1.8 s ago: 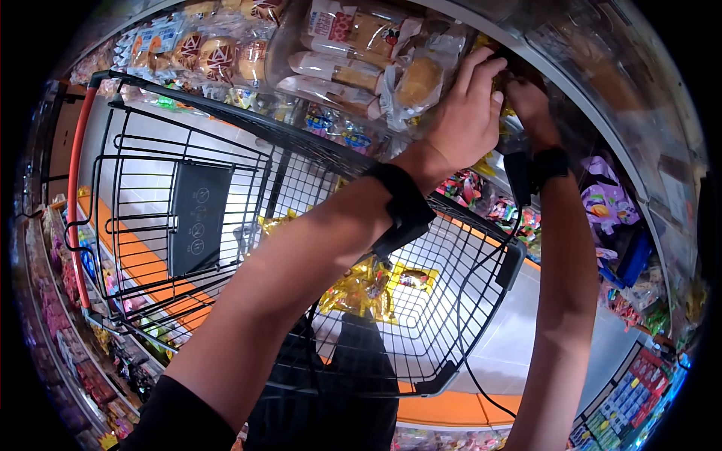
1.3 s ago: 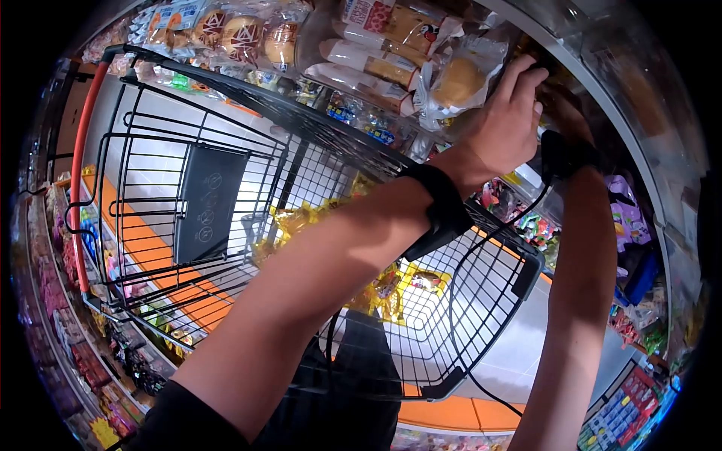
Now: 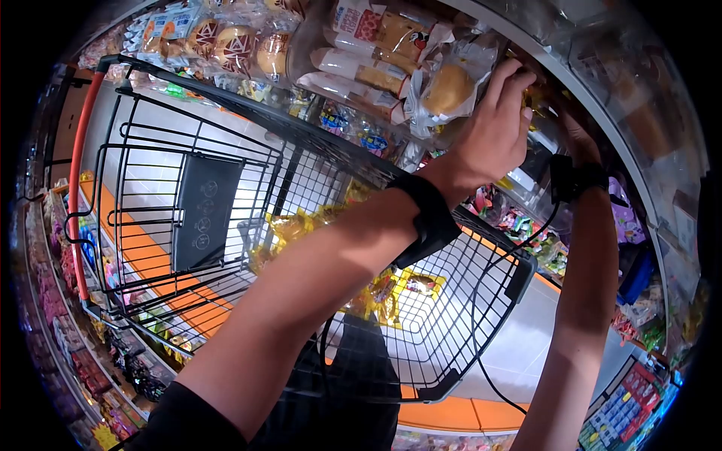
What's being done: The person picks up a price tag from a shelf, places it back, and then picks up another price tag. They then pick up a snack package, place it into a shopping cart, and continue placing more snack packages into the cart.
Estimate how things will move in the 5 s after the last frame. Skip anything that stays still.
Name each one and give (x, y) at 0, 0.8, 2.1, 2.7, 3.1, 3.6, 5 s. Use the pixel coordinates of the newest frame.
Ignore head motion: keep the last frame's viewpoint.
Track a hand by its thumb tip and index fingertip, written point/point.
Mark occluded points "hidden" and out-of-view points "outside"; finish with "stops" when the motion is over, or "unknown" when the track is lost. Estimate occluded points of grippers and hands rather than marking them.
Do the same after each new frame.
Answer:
bunch of yellow snack packets: (535, 101) (532, 101) (547, 227) (498, 427) (512, 398) (538, 186) hidden
left hand: (528, 113)/(530, 75) (528, 112)/(531, 74) (578, 208)/(581, 174) outside (532, 432)/(548, 404) (553, 187)/(545, 182) (484, 157)/(485, 153)
right hand: (562, 89)/(556, 79) (559, 77)/(551, 72) (571, 259)/(575, 231) outside/(548, 447) (525, 449)/(578, 411) (570, 213)/(571, 199) (517, 191)/(516, 178)

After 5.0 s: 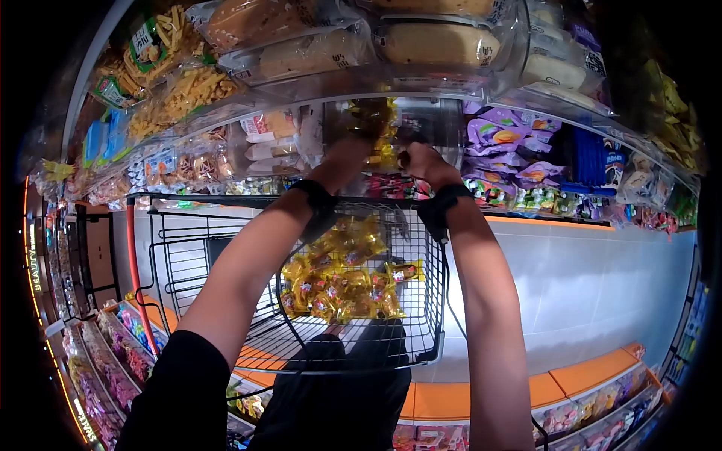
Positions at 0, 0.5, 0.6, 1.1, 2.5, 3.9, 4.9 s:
bunch of yellow snack packets: hidden hidden hidden (355, 247) (213, 388) (388, 252) (405, 153)
left hand: (365, 157)/(367, 154) (333, 253)/(336, 247) (327, 261)/(327, 254) (322, 273)/(321, 266) (166, 369)/(190, 365) (369, 268)/(360, 229) (381, 165)/(385, 145)
right hand: (406, 163)/(405, 155) (359, 240)/(362, 233) (351, 252)/(356, 245) (344, 249)/(363, 237) (243, 408)/(270, 420) (394, 271)/(409, 236) (423, 153)/(423, 154)

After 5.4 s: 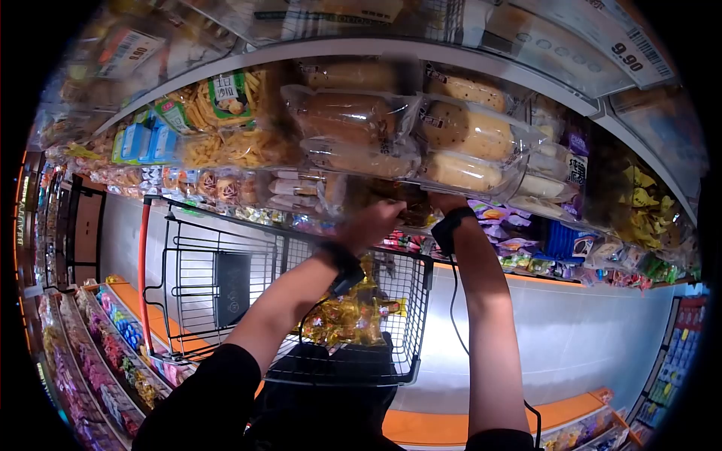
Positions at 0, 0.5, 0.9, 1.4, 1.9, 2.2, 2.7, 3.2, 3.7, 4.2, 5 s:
bunch of yellow snack packets: hidden hidden hidden hidden hidden (322, 307) (258, 331) (166, 379) (166, 383) (205, 391) (396, 248)
left hand: (399, 220)/(402, 211) (404, 220)/(402, 219) (405, 220)/(405, 220) (393, 225)/(396, 222) (324, 298)/(320, 287) (313, 313)/(308, 301) (248, 318)/(253, 309) (146, 358)/(148, 348) (151, 370)/(164, 353) (188, 384)/(197, 366) (376, 261)/(375, 239)
right hand: (428, 173)/(428, 165) (421, 189)/(422, 179) (417, 212)/(417, 193) (418, 217)/(419, 205) (340, 298)/(348, 294) (329, 305)/(341, 290) (262, 341)/(262, 321) (169, 387)/(173, 375) (177, 407)/(181, 409) (215, 418)/(229, 422) (417, 260)/(421, 242)

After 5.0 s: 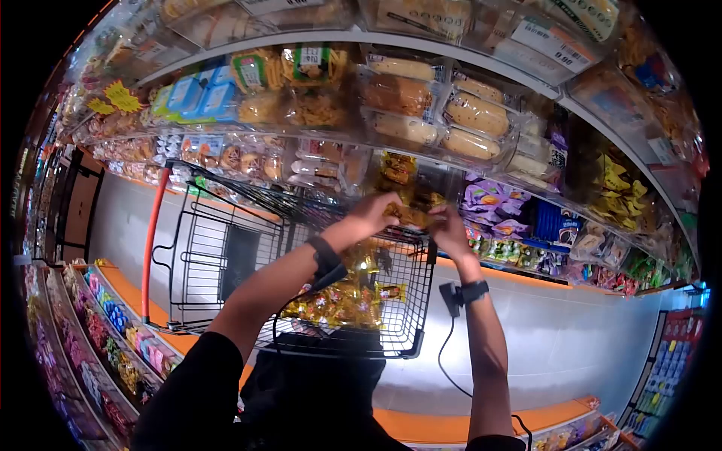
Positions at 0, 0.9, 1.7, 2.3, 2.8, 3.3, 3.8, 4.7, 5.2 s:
bunch of yellow snack packets: (413, 214) (414, 195) (424, 194) (423, 192) (424, 198) (423, 201) (427, 202) (419, 194) hidden
bunch of yellow snack packets: hidden hidden hidden hidden hidden hidden hidden (304, 291) (284, 282)
left hand: (397, 223)/(397, 204) (395, 206)/(398, 195) (417, 198)/(418, 198) (422, 206)/(416, 204) (418, 208)/(414, 207) (412, 203)/(410, 202) (419, 208)/(427, 202) (292, 289)/(290, 276) (278, 289)/(276, 273)
right hand: (429, 228)/(432, 212) (430, 191)/(428, 188) (427, 174)/(427, 163) (424, 172)/(428, 166) (428, 174)/(431, 165) (428, 191)/(431, 170) (427, 182)/(427, 173) (313, 297)/(324, 284) (284, 276)/(294, 274)

